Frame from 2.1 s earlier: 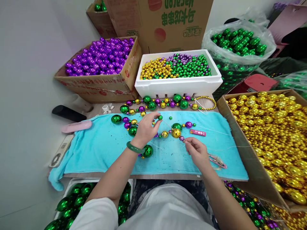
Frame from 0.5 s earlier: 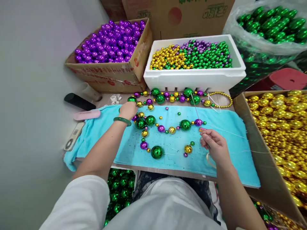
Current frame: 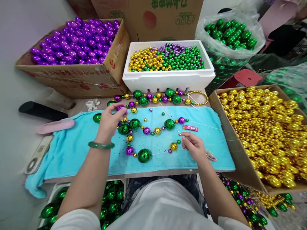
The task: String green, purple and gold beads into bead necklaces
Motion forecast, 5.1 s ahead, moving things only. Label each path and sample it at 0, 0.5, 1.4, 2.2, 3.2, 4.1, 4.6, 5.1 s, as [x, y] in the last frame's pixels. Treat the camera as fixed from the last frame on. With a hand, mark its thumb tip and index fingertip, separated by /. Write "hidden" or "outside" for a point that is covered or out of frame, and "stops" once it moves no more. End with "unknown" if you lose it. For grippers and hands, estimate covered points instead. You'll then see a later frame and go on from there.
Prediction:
long beading needle: [175, 125] [166, 134] [166, 131] [169, 131] [167, 123] [165, 124] [170, 124] [169, 126]
large purple bead: [120, 109] [142, 112] [150, 118] [154, 119] [178, 134] [175, 134] [178, 132] [175, 133]
small gold bead: hidden hidden hidden hidden [150, 110] [150, 111] [173, 127] [170, 127]
left hand: [126, 108]/[124, 108] [135, 109]/[143, 112] [148, 117]/[151, 113] [153, 118]/[157, 112] [150, 108]/[153, 108] [149, 110]/[149, 110] [134, 111]/[132, 106] [104, 118]/[97, 115]
right hand: [182, 138]/[179, 136] [178, 145]/[174, 145] [178, 143]/[175, 145] [181, 139]/[179, 141] [183, 138]/[183, 140] [180, 139]/[179, 141] stops

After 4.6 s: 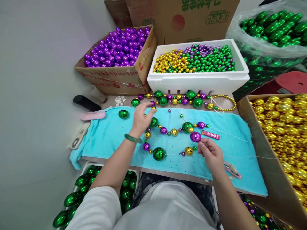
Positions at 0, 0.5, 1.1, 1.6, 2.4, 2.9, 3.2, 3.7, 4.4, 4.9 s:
green, purple and gold bead string: [153, 124] [153, 124] [153, 124] [153, 124] [153, 124] [153, 124] [153, 124] [153, 134] [156, 129] [143, 124]
long beading needle: [188, 127] [187, 129] [176, 134] [177, 133] [190, 131] [198, 121] [202, 121] [272, 80] [280, 106] [285, 120]
large purple bead: [195, 137] [193, 137] [186, 142] [187, 141] [193, 137] [195, 146] [193, 146] [180, 145] [161, 144] [161, 144]
large green bead: [123, 114] [120, 115] [160, 118] [160, 117] [186, 125] [196, 138] [196, 138] [184, 151] [180, 144] [180, 144]
small gold bead: [190, 130] [188, 130] [179, 136] [180, 135] [190, 132] hidden hidden hidden [170, 144] [170, 144]
left hand: [155, 110]/[153, 105] [128, 113]/[123, 110] [157, 110]/[158, 112] [160, 112]/[157, 109] [181, 117]/[186, 115] [207, 112]/[210, 114] [207, 118]/[205, 106] [189, 153]/[188, 148] [153, 147]/[152, 145] [126, 140]/[124, 139]
right hand: [199, 142]/[198, 144] [199, 143]/[198, 145] [192, 149]/[190, 151] [193, 149]/[191, 151] [197, 142]/[198, 141] [198, 134]/[196, 131] [205, 131]/[203, 133] [246, 138]/[242, 139] [266, 134]/[263, 136] [271, 141]/[273, 145]

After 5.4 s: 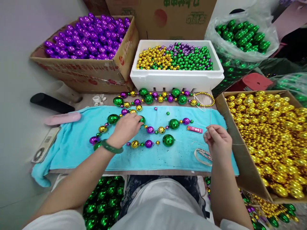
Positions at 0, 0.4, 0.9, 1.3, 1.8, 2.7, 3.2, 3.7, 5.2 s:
long beading needle: [210, 117] [201, 115] [176, 124] [173, 125] [174, 125] [178, 122] [169, 125] [171, 125] [180, 118]
small purple bead: [155, 109] [158, 107] [163, 105] [159, 106] [161, 107] [183, 131] [177, 135] [179, 134] [187, 130]
medium gold bead: [139, 108] [139, 108] [139, 108] [139, 108] [139, 108] [146, 105] [158, 108] [160, 109] [183, 124]
small green bead: [168, 113] [168, 113] [168, 113] [168, 113] [168, 113] [168, 113] [168, 113] [168, 113] [170, 105]
left hand: [141, 122]/[141, 119] [157, 110]/[160, 109] [162, 102]/[165, 103] [158, 102]/[162, 103] [159, 101]/[162, 106] [148, 107]/[149, 104] [157, 104]/[157, 103] [163, 108]/[156, 100] [172, 105]/[172, 101]
right hand: [209, 128]/[208, 128] [204, 131]/[201, 133] [186, 137]/[182, 138] [183, 137]/[179, 139] [183, 137]/[180, 139] [186, 135]/[184, 136] [181, 138]/[178, 140] [182, 138]/[178, 140] [190, 134]/[187, 135]

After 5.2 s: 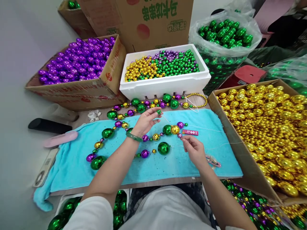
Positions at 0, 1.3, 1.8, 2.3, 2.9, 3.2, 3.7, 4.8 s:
green, purple and gold bead string: [122, 127] [122, 127] [122, 127] [122, 127] [128, 135] [128, 134] [126, 134] [128, 130]
long beading needle: [171, 125] [173, 131] [180, 125] [185, 103] [222, 112] [219, 104] [254, 105] hidden
large purple bead: [145, 154] [145, 154] [145, 154] [145, 154] [117, 163] [119, 164] [115, 156] hidden
large green bead: [164, 148] [164, 148] [164, 148] [153, 151] [140, 155] [132, 157] [123, 154] [102, 155]
small purple bead: [180, 135] [180, 140] hidden hidden hidden hidden hidden [107, 152]
medium gold bead: [175, 130] [175, 134] [184, 150] [175, 151] [147, 152] hidden hidden [114, 150]
small green bead: [159, 112] [171, 130] [174, 139] [177, 147] [153, 151] hidden hidden [120, 150]
small green bead: [138, 155] [138, 155] [138, 155] [138, 155] [123, 162] [112, 167] [113, 164] hidden
medium gold bead: [131, 157] [131, 157] [131, 157] [131, 157] [104, 168] [103, 172] [105, 171] hidden
left hand: [160, 114]/[160, 109] [173, 125]/[175, 126] [188, 125]/[191, 127] [180, 159]/[179, 139] [135, 162]/[138, 151] [155, 156]/[157, 148] [146, 154]/[148, 152] [108, 158]/[107, 151]
right hand: [183, 139]/[181, 141] [179, 143]/[179, 140] [184, 143]/[183, 141] [198, 143]/[196, 142] [226, 129]/[229, 130] [217, 134]/[216, 134] [254, 130]/[254, 131] unknown

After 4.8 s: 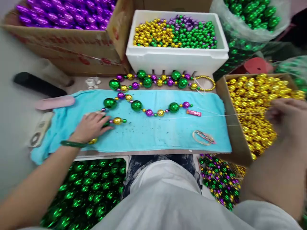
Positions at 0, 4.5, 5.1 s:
green, purple and gold bead string: [129, 107] [136, 107] [136, 107]
small green bead: [124, 121] [129, 125] [129, 125]
strand of small gold beads: [254, 118] hidden [299, 120]

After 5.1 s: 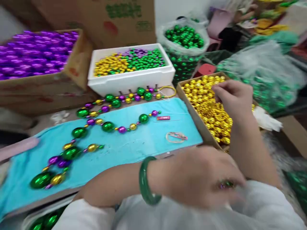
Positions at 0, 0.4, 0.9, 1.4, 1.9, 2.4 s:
strand of small gold beads: [211, 103] [238, 105] [253, 103] [249, 99] [229, 100] [250, 93]
left hand: [243, 189]/[241, 182] [229, 95]/[229, 88] [276, 62]/[269, 67] outside outside outside
right hand: [216, 89]/[215, 94] [235, 58]/[239, 66] outside unknown

